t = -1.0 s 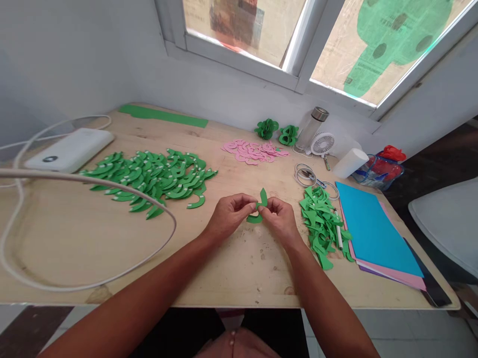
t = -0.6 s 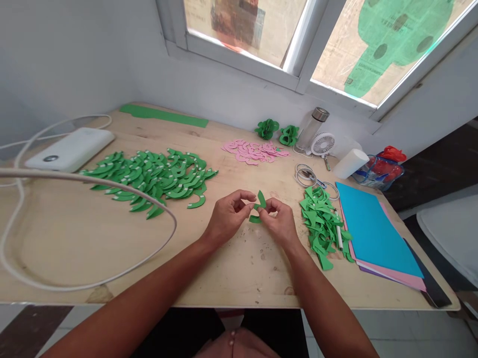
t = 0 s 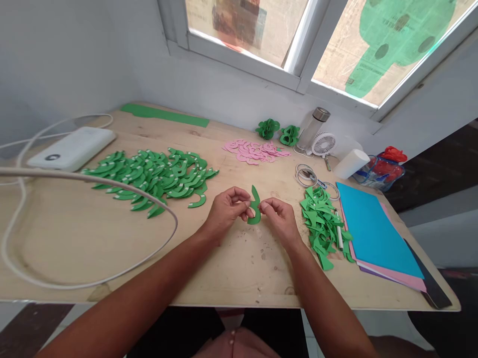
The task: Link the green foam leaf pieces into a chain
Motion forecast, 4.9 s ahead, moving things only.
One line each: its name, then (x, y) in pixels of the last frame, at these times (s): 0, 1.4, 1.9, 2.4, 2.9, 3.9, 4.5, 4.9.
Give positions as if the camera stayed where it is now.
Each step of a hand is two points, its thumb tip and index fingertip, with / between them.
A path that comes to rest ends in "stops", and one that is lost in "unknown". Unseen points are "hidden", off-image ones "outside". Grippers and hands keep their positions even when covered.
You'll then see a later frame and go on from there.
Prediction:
left hand: (256, 205)/(250, 200) (256, 205)/(249, 204) (257, 206)/(249, 205) (258, 206)/(252, 206) (260, 208)/(256, 205) stops
right hand: (262, 206)/(259, 212) (260, 206)/(259, 210) (265, 208)/(265, 206) (264, 206)/(261, 207) (262, 207)/(261, 209) (266, 206)/(266, 202) (261, 210)/(260, 208) (257, 211)/(258, 208)

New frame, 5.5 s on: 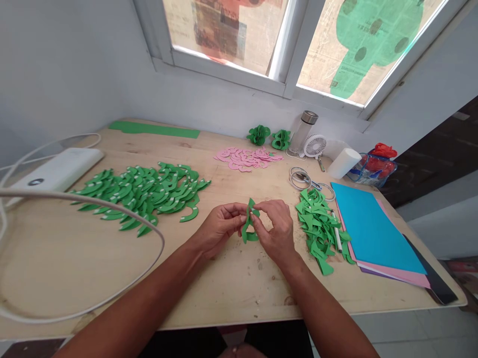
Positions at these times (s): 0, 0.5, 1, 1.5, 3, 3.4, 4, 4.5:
green foam leaf assembly: (249, 219) (250, 219) (247, 213) (244, 211) stops
left hand: (251, 219)/(254, 211) (250, 219)/(254, 210) (247, 213)/(248, 204) (245, 211)/(243, 200) (243, 209)/(239, 200) stops
right hand: (255, 215)/(252, 211) (257, 214)/(253, 212) (255, 216)/(252, 210) (252, 218)/(248, 217) (253, 216)/(250, 221) (252, 217)/(254, 211) (253, 212)/(246, 219) (252, 217)/(247, 221)

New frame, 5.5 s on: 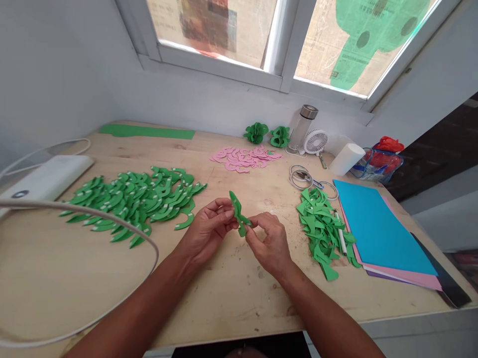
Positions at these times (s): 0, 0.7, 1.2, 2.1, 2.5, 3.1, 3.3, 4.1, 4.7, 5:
left hand: (236, 215)/(232, 205) (235, 213)/(231, 202) (235, 212)/(237, 202) (241, 221)/(244, 217) stops
right hand: (246, 226)/(244, 231) (249, 223)/(249, 224) stops

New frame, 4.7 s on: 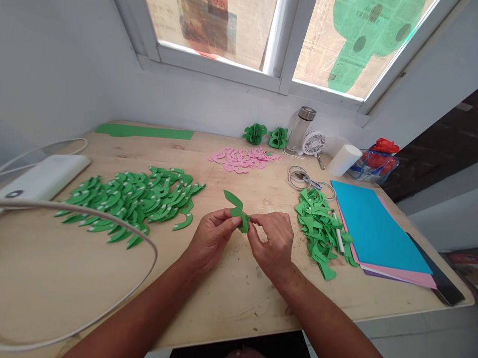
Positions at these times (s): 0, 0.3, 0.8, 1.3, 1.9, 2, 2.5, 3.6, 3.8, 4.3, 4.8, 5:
green foam leaf assembly: (238, 212) (238, 212) (238, 212) (235, 211) (247, 224) (248, 226) (253, 222) (251, 223) (250, 223) (246, 225) (243, 226) (241, 227)
left hand: (242, 220)/(244, 220) (242, 220)/(246, 218) (242, 219)/(244, 219) (240, 217)/(238, 219) (250, 229)/(247, 234) (251, 232)/(249, 236) (251, 225)/(250, 214) (249, 228)/(253, 223) (250, 228)/(254, 223) (247, 224)/(251, 219) (248, 223)/(248, 223) (248, 222)/(247, 225)
right hand: (251, 223)/(248, 223) (251, 223)/(248, 224) (254, 223)/(248, 224) (258, 221)/(254, 226) (261, 215)/(252, 218) (260, 215)/(252, 225) (262, 213)/(257, 222) (256, 216)/(251, 226) (257, 216)/(252, 226) (257, 217)/(252, 224) (254, 219)/(251, 228) (253, 220)/(250, 228)

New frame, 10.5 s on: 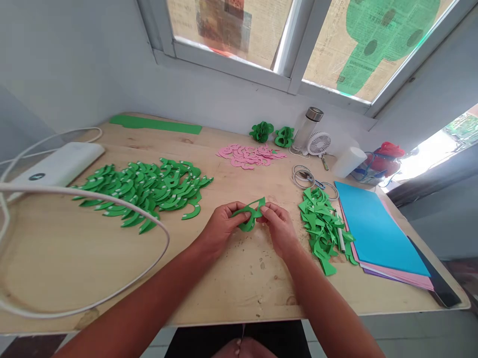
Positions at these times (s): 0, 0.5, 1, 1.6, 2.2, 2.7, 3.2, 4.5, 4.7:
green foam leaf assembly: (250, 215) (246, 209) (244, 209) (244, 207) (242, 206) (242, 207) (241, 206) stops
left hand: (253, 214)/(253, 216) (250, 211)/(248, 211) (248, 210)/(244, 212) (247, 209)/(245, 209) (247, 208)/(244, 208) (249, 210)/(247, 213) (251, 210)/(250, 210) (250, 209)/(245, 205) (250, 211)/(245, 207)
right hand: (261, 209)/(257, 215) (259, 209)/(256, 215) (252, 216)/(252, 219) stops

